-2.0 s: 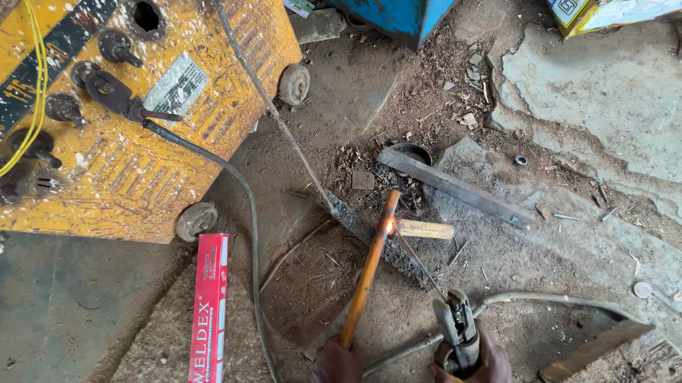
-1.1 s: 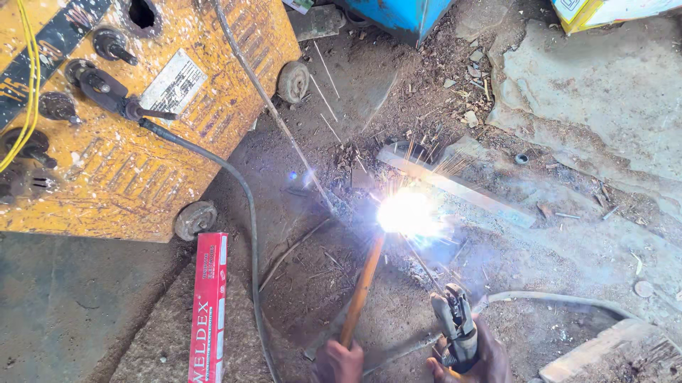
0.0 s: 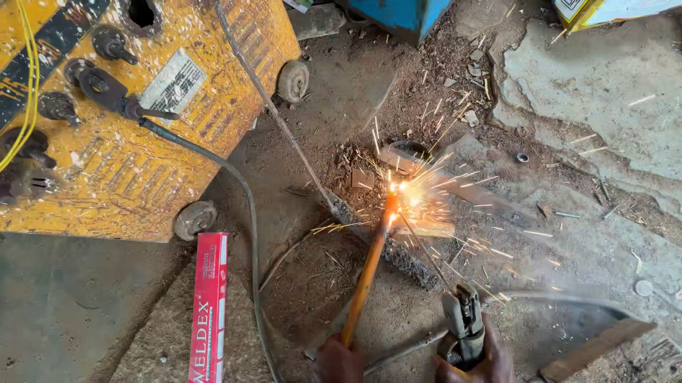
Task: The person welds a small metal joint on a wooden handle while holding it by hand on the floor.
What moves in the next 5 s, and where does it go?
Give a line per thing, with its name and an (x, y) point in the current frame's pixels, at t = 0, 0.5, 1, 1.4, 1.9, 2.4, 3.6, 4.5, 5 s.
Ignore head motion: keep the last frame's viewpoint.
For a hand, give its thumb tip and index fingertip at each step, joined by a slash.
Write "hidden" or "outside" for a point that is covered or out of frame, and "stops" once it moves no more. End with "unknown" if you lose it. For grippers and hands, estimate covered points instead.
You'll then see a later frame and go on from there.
electrode holder with welding rod: (466, 326) (461, 326) (461, 324) (464, 324) (467, 329) (460, 331) (491, 315) (490, 309) (520, 296)
right hand: (438, 357)/(460, 307) (433, 358)/(451, 304) (435, 358)/(452, 309) (440, 358)/(460, 306) (439, 360)/(460, 308) (431, 359)/(453, 318) (474, 342)/(480, 315) (467, 335)/(473, 303) (519, 291)/(495, 286)

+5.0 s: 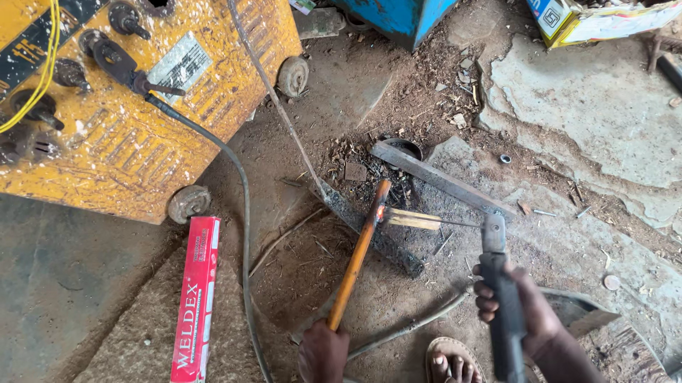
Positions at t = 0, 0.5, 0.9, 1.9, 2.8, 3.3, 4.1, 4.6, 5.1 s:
electrode holder with welding rod: (499, 282) (430, 309) (485, 287) (470, 307) (436, 324) (415, 317) (423, 310) stops
right hand: (498, 276)/(476, 274) (435, 325)/(444, 307) (486, 275)/(474, 277) (449, 336)/(464, 302) (424, 348)/(440, 302) (401, 346)/(420, 304) (404, 337)/(423, 296) (408, 337)/(423, 300) (404, 340)/(422, 303)

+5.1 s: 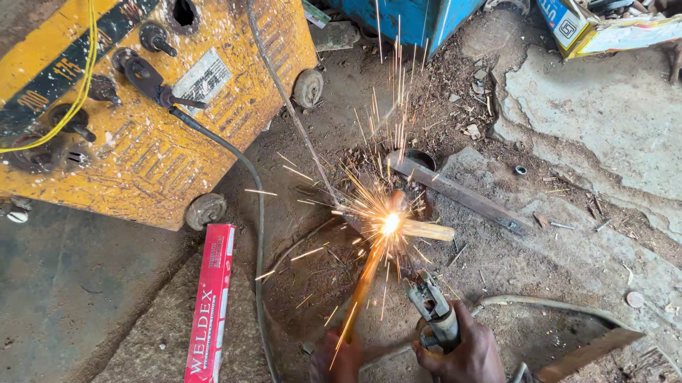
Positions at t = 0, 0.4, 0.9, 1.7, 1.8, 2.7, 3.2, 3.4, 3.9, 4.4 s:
electrode holder with welding rod: (438, 314) (438, 316) (438, 314) (440, 315) (440, 316) (439, 316) (437, 319) (434, 318) (457, 329) (486, 359)
left hand: (352, 334)/(342, 336) (350, 334)/(340, 336) (352, 333)/(342, 341) (351, 333)/(337, 335) (352, 337)/(337, 339) (353, 328)/(332, 324) (349, 326)/(335, 323) (344, 324)/(334, 324) (351, 334)/(343, 334) (354, 328)/(341, 330)
right hand: (417, 345)/(436, 309) (415, 342)/(435, 313) (413, 342)/(434, 309) (415, 343)/(437, 306) (415, 345)/(437, 307) (417, 348)/(433, 309) (413, 347)/(433, 311) (411, 347)/(436, 312) (429, 358)/(447, 327) (451, 378)/(480, 338)

